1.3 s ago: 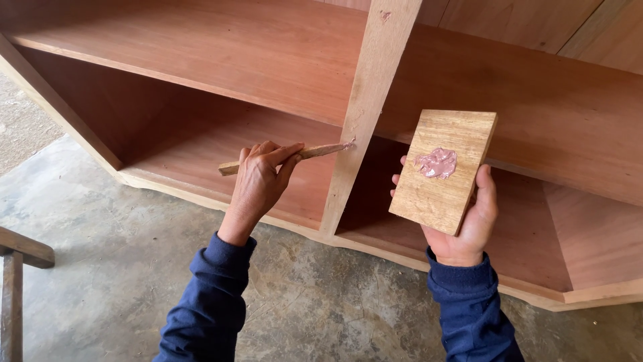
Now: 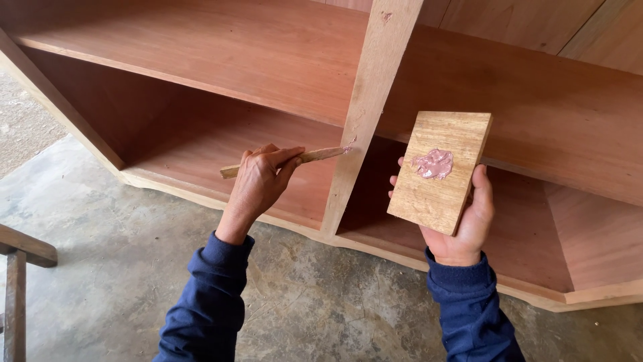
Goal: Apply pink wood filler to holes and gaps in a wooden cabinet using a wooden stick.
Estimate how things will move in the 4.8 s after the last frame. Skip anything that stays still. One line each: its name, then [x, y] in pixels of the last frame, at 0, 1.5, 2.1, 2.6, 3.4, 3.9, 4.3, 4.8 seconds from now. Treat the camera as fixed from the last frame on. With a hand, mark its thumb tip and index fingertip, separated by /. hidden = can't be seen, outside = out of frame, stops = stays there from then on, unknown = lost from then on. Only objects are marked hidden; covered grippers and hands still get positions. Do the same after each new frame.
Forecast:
thin wooden applicator stick: [289, 161] [323, 169] [328, 169] [329, 168] [341, 177] [346, 186] [314, 173] [320, 171]
wooden board with pink filler: [439, 171] [432, 174] [432, 175] [432, 175] [454, 177] [429, 183] [468, 177] [454, 182]
left hand: [300, 159]/[302, 149] [330, 182]/[343, 158] [332, 180]/[350, 162] [333, 178]/[349, 162] [334, 182]/[342, 161] [342, 188]/[352, 175] [311, 182]/[319, 167] [325, 177]/[334, 162]
right hand: [486, 167]/[432, 142] [479, 167]/[422, 145] [484, 167]/[420, 150] [481, 165]/[414, 152] [507, 167]/[449, 159] [477, 170]/[417, 164] [519, 172]/[462, 166] [502, 166]/[439, 148]

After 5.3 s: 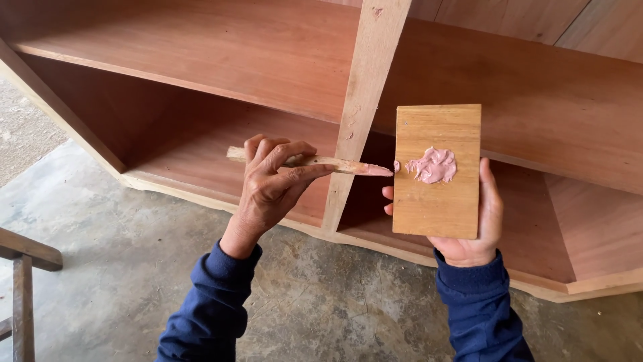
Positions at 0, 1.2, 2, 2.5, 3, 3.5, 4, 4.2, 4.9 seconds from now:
thin wooden applicator stick: [309, 162] [308, 166] [306, 169] [304, 184] [294, 208] [325, 228] [322, 221] stops
wooden board with pink filler: [437, 170] [446, 173] [435, 175] [434, 175] [501, 161] [500, 169] [501, 178] [498, 179] [492, 181]
left hand: [320, 175]/[330, 164] [319, 174]/[329, 161] [322, 178]/[335, 165] [313, 185]/[322, 176] [292, 212]/[301, 206] [321, 229]/[323, 217] [321, 226]/[320, 213] [323, 226]/[321, 212] [322, 223]/[316, 209]
right hand: [488, 158]/[424, 142] [501, 163]/[434, 142] [488, 162]/[423, 145] [487, 163]/[426, 144] [564, 197]/[498, 148] [554, 216]/[496, 161] [548, 214]/[496, 170] [543, 214]/[494, 171] [534, 213]/[488, 172]

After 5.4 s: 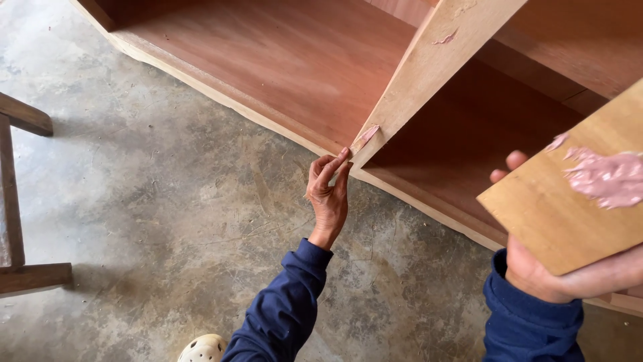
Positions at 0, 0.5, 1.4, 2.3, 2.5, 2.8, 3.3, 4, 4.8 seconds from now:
thin wooden applicator stick: [347, 157] [331, 169] [321, 168] [329, 175] [329, 174] [328, 175] [337, 179] [316, 143] [310, 128]
wooden board with pink filler: [588, 176] [467, 202] [455, 190] [435, 183] stops
left hand: [350, 166]/[345, 151] [342, 166]/[343, 148] [323, 164]/[329, 156] [342, 179]/[355, 163] [342, 178]/[356, 162] [342, 180]/[357, 165] [345, 185]/[347, 168] [329, 150]/[331, 133] [327, 130]/[330, 119]
right hand: outside/[580, 162] [513, 226]/[458, 173] [495, 201]/[458, 163] [475, 178]/[424, 160] [473, 179]/[422, 161] [470, 177]/[419, 160] [471, 175]/[425, 157] stops

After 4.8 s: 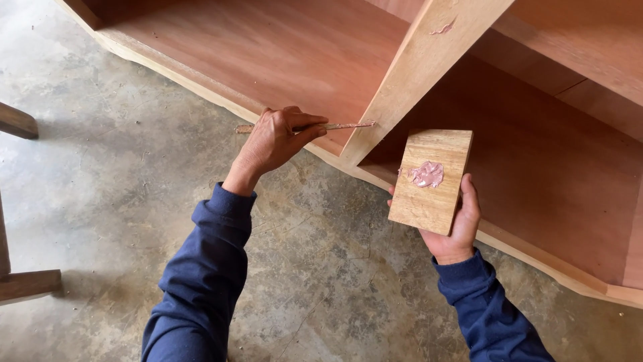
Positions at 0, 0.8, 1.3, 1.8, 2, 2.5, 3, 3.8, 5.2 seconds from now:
thin wooden applicator stick: [305, 128] [304, 126] [303, 130] [305, 128] [304, 130] [290, 141] [294, 174] [323, 185] [336, 180]
wooden board with pink filler: [431, 181] [431, 184] [431, 185] [433, 185] [434, 186] [430, 186] [433, 186] [415, 193] [414, 190]
left hand: [322, 130]/[325, 119] [320, 124]/[320, 118] [321, 131]/[323, 122] [322, 128]/[322, 120] [319, 130]/[320, 122] [303, 148]/[304, 131] [313, 177]/[309, 168] [340, 188]/[340, 182] [349, 188]/[351, 176]
right hand: [470, 173]/[425, 158] [470, 176]/[425, 162] [471, 177]/[425, 162] [472, 177]/[427, 162] [474, 178]/[428, 163] [466, 179]/[424, 165] [469, 179]/[429, 165] [445, 183]/[407, 178] [445, 178]/[403, 174]

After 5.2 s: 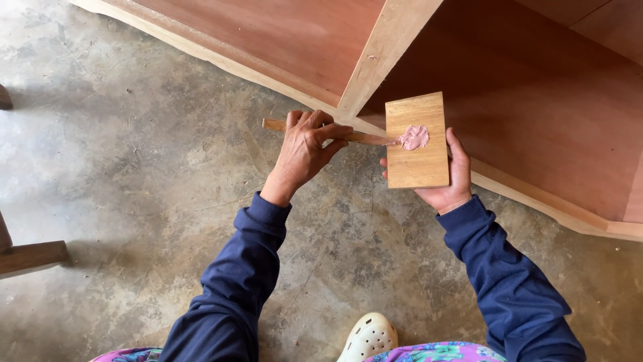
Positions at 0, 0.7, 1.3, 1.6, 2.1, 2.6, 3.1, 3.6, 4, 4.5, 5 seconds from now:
thin wooden applicator stick: [332, 134] [295, 131] [297, 120] [298, 117] [296, 114] [295, 114] [292, 114] [295, 107] [296, 108] [292, 113] [301, 108]
left hand: [346, 142]/[349, 129] [312, 130]/[310, 123] [316, 120]/[314, 116] [316, 118]/[314, 116] [315, 114]/[313, 114] [313, 109]/[306, 115] [311, 114]/[306, 115] [314, 110]/[311, 107] [315, 108]/[309, 109] [312, 114]/[306, 115] [321, 109]/[315, 109]
right hand: [452, 126]/[404, 124] [459, 130]/[416, 127] stops

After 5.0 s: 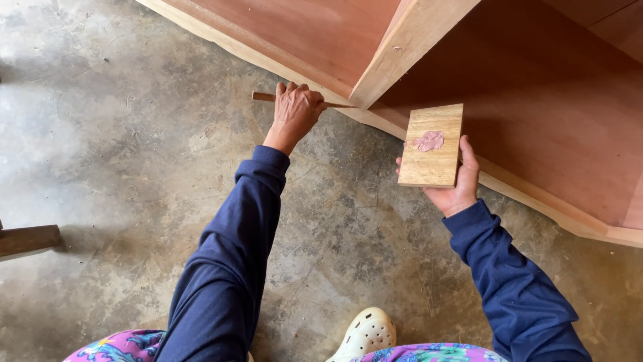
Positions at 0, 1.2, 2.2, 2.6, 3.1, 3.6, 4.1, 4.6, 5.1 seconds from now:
thin wooden applicator stick: [304, 102] [294, 96] [321, 144] [351, 128] [357, 129] [350, 136] [335, 127] [341, 124] [341, 121]
wooden board with pink filler: [431, 146] [432, 147] [438, 153] [430, 149] [430, 150] [437, 148] [450, 148] stops
left hand: [325, 104]/[320, 103] [314, 98]/[308, 98] [339, 144]/[335, 140] [369, 138]/[370, 130] [375, 141]/[374, 133] [363, 146]/[363, 135] [352, 129]/[349, 124] [357, 128]/[354, 122] [356, 123]/[356, 119]
right hand: [467, 135]/[425, 129] [468, 136]/[426, 131] [471, 143]/[434, 136] [465, 137]/[423, 132] [464, 137]/[421, 134] [472, 138]/[428, 134] [486, 141]/[446, 133] stops

